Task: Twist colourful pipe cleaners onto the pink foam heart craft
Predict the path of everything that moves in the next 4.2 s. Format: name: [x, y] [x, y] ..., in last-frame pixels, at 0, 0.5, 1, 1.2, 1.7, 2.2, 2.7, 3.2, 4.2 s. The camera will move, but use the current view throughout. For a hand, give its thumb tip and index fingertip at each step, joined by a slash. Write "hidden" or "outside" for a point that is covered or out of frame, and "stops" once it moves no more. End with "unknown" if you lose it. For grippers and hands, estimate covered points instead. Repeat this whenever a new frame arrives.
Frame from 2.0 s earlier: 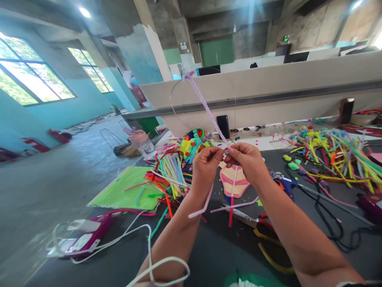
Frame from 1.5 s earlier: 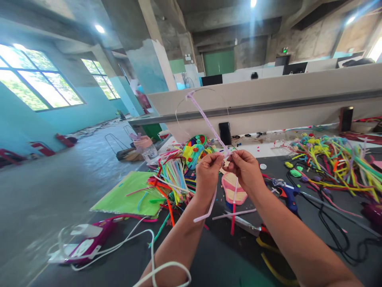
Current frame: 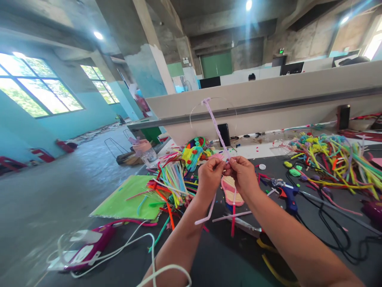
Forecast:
wire hoop with lilac pipe cleaner: [215, 125] [213, 127] [208, 130] [198, 135] [200, 136] [204, 136] [214, 134] [216, 134] [199, 143]
left hand: [225, 163]/[226, 168] [223, 161]/[225, 165] [218, 156]/[221, 155] [220, 159]/[220, 159] [222, 160]/[220, 161] [223, 163]/[221, 165] [217, 157]/[219, 156] [216, 156]/[219, 158] [216, 165]/[217, 164]
right hand: [229, 159]/[230, 161] [229, 157]/[229, 158] [227, 160]/[229, 160] [224, 163]/[225, 162] [221, 166]/[224, 164] [225, 168]/[223, 160] [227, 163]/[228, 156] [225, 164]/[226, 157] [222, 169]/[218, 165]

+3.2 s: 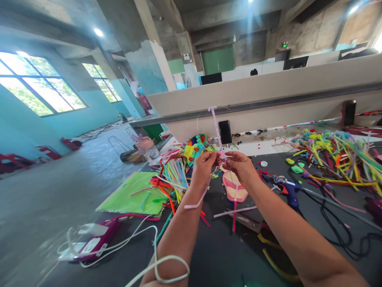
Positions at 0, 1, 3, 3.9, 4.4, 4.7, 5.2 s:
wire hoop with lilac pipe cleaner: [217, 131] [200, 139] [184, 138] [186, 146] [185, 148] [190, 148] [191, 148]
scissors with red and yellow handles: [260, 228] [260, 228] [275, 225] [250, 180] [252, 177] [250, 174] [242, 179]
left hand: [218, 153]/[220, 155] [218, 162]/[218, 161] [205, 152]/[203, 161] [209, 150]/[207, 159] [211, 150]/[208, 160] [216, 152]/[214, 162] [218, 154]/[218, 163]
right hand: [226, 161]/[227, 154] [223, 166]/[220, 161] [288, 253]/[268, 228] [252, 194]/[252, 176] [253, 190]/[254, 175] [248, 186]/[252, 171] [237, 189]/[243, 177]

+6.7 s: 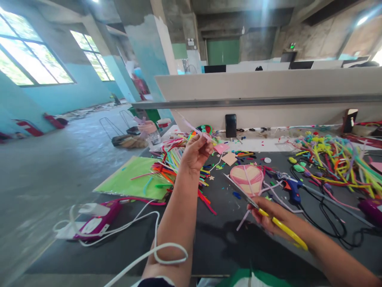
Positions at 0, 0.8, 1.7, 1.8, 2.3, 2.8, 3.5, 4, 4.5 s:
wire hoop with lilac pipe cleaner: [192, 128] [204, 130] [251, 137] [249, 139] [241, 145] [245, 143] [246, 143] [229, 141] [230, 141]
scissors with red and yellow handles: [260, 210] [243, 219] [237, 221] stops
left hand: [208, 137]/[207, 139] [216, 160]/[215, 165] [247, 164]/[249, 160] [251, 166]/[251, 165] [249, 167]/[246, 170] [250, 168]/[248, 173] [250, 169]/[249, 171] [245, 165]/[243, 168] [244, 165]/[242, 169]
right hand: [262, 214]/[250, 208] [259, 239]/[244, 208] [257, 169]/[254, 172] [256, 170]/[253, 172] [255, 171]/[252, 171] [255, 174]/[253, 175] [253, 175]/[254, 176] [260, 168]/[255, 168] [265, 193]/[259, 191]

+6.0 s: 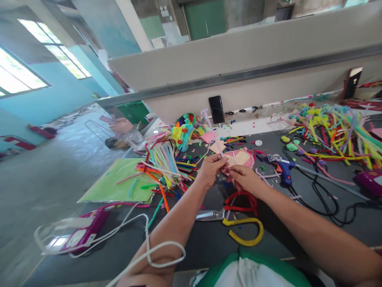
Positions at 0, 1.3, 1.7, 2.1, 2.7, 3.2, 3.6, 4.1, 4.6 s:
wire hoop with lilac pipe cleaner: [214, 136] [225, 131] [219, 134] [221, 136] [218, 136] [222, 133] [221, 131] [221, 133] [219, 136]
left hand: [229, 158]/[227, 163] [231, 160]/[232, 163] [231, 161]/[231, 165] [234, 163]/[233, 167] [233, 162]/[232, 167] [222, 154]/[227, 156] [228, 158]/[228, 161] [230, 160]/[230, 164] [231, 162]/[231, 165]
right hand: [229, 174]/[227, 177] [234, 165]/[236, 171] [232, 167]/[234, 169] [236, 163]/[237, 167] [237, 162]/[237, 166] [235, 165]/[236, 166] [234, 164]/[236, 168] [233, 166]/[232, 166] [233, 167]/[232, 167]

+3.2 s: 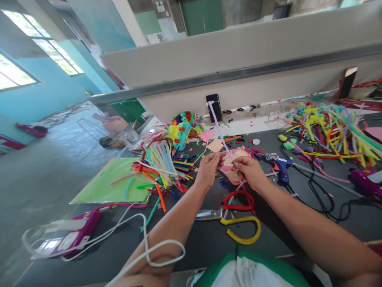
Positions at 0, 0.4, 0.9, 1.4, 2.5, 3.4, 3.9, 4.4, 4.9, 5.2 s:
wire hoop with lilac pipe cleaner: [220, 132] [219, 130] [219, 131] [217, 135] [208, 120] [167, 105] [106, 129] [153, 131] [194, 93] [221, 108]
magenta pipe cleaner: hidden hidden hidden hidden hidden [181, 200] [177, 198] [185, 194] [236, 190] [237, 191]
left hand: [220, 153]/[225, 155] [226, 157]/[226, 161] [228, 159]/[228, 163] [229, 161]/[229, 164] [224, 156]/[224, 158] [196, 144]/[196, 148] [153, 159]/[154, 158] [179, 158]/[180, 158] [213, 131]/[213, 138] [230, 144]/[228, 147]
right hand: [233, 164]/[234, 165] [233, 163]/[234, 167] [231, 165]/[230, 166] [231, 166]/[230, 166] [229, 169]/[228, 170] [230, 187]/[227, 186] [193, 205]/[198, 200] [230, 185]/[222, 182] [265, 148]/[260, 152] [243, 154]/[241, 157]

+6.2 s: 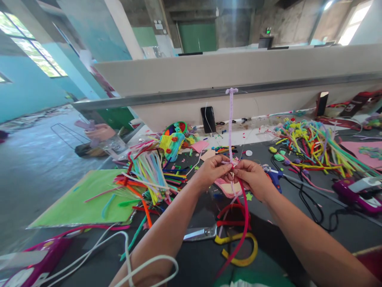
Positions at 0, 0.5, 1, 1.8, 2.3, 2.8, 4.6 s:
wire hoop with lilac pipe cleaner: [230, 125] [224, 126] [227, 127] [225, 127] [220, 126] [222, 126] hidden
magenta pipe cleaner: [246, 217] [241, 217] [240, 219] [241, 221] [237, 220] [234, 222] hidden

